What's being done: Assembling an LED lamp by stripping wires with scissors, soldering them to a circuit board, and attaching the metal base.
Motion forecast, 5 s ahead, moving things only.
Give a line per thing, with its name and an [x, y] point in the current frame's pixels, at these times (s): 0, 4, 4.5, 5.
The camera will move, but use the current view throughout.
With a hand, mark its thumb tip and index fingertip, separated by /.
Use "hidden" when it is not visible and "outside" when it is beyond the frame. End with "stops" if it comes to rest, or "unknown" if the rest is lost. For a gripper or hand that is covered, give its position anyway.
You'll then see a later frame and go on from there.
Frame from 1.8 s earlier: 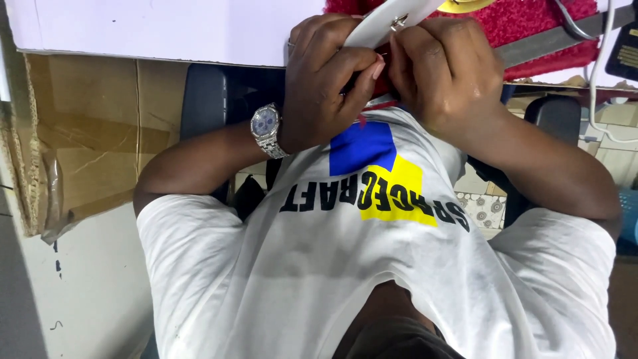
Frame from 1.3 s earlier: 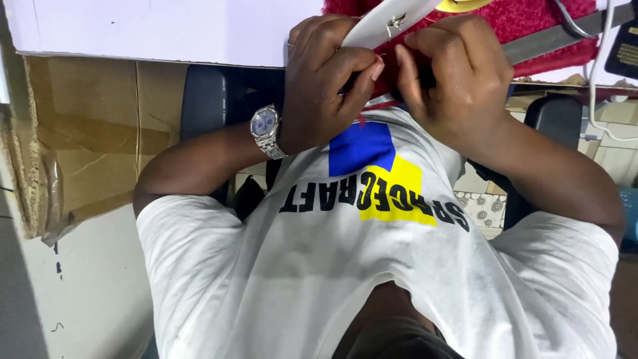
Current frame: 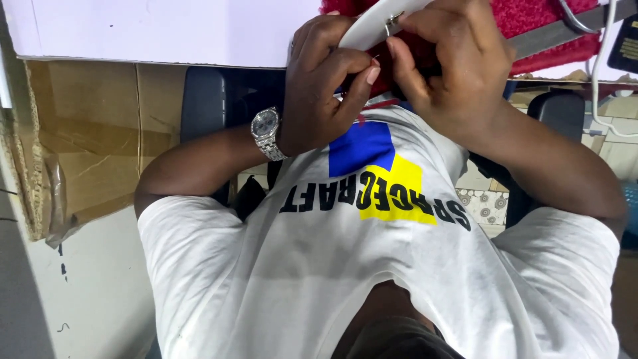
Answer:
white plastic disc with metal clip: [382, 19] outside outside outside
white marker with green cap: hidden [398, 0] [433, 11] hidden
short thin red wire: [371, 60] outside hidden hidden
left hand: [372, 67]/[371, 63] outside outside [329, 1]/outside
right hand: [395, 34]/[408, 19] [412, 14]/outside [473, 38]/[481, 16] [582, 49]/[625, 39]

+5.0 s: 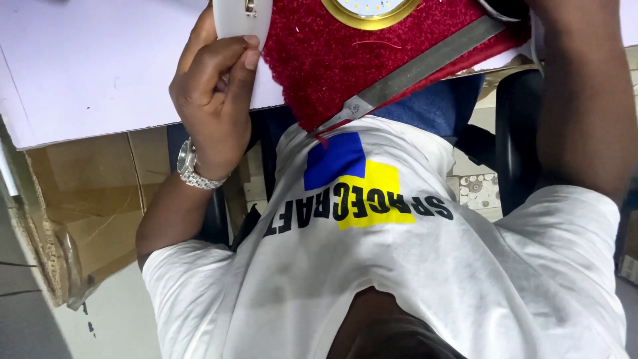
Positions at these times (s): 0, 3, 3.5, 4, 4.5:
round LED board in gold rim: [371, 7] [374, 18] [326, 29] outside outside
left hand: [251, 53]/[254, 43] [279, 74]/[280, 84] [279, 77]/[285, 85] [322, 38]/[305, 35] [337, 6]/outside
right hand: [513, 32]/[552, 13] outside [368, 40]/[353, 35] unknown

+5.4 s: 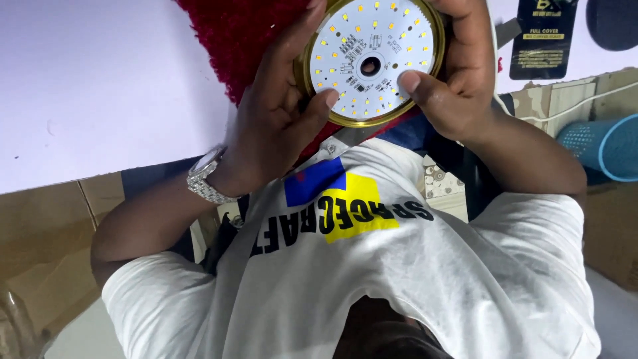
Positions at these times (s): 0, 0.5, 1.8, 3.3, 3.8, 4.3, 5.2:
round LED board in gold rim: [371, 64] [369, 64] [372, 62] [373, 62] [373, 62] [377, 65] [367, 38]
left hand: [335, 93]/[311, 13] [333, 88]/[311, 9] [338, 87]/[317, 6] [340, 88]/[316, 5] [340, 87]/[317, 5] [333, 87]/[321, 13] [330, 96]/[297, 61]
right hand: [409, 75]/[424, 1] [409, 81]/[430, 7] [411, 78]/[430, 3] [411, 78]/[424, 1] [410, 80]/outside [416, 64]/outside [402, 69]/outside

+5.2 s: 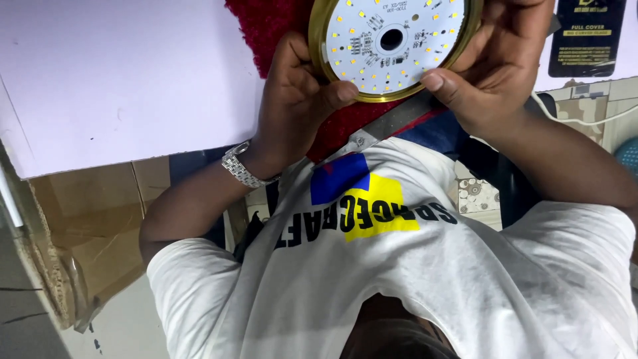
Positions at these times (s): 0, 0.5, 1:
left hand: [355, 91]/[327, 60] [363, 119]/[341, 37] [368, 112]/[345, 36]
right hand: [428, 68]/outside [445, 60]/outside [444, 61]/outside

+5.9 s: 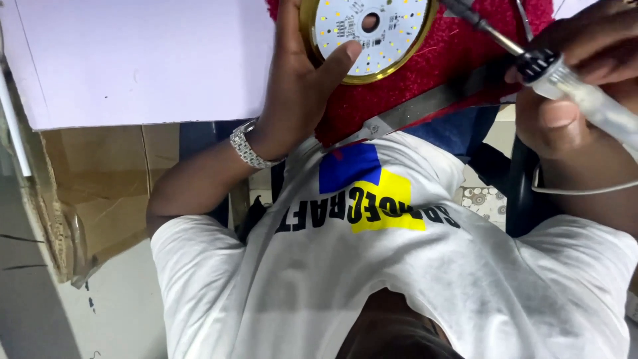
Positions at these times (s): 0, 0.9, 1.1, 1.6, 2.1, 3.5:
soldering iron with clear handle: [553, 77] [496, 93] [495, 94] [489, 104] [492, 102] [470, 120]
left hand: [358, 46]/outside [349, 55]/[329, 15] [350, 55]/[329, 16] [349, 55]/[330, 19] stops
right hand: [568, 108]/[582, 72] [501, 88]/[499, 74] [505, 93]/[500, 72] [489, 116]/[490, 85] [499, 107]/[496, 80] [465, 143]/[471, 109]

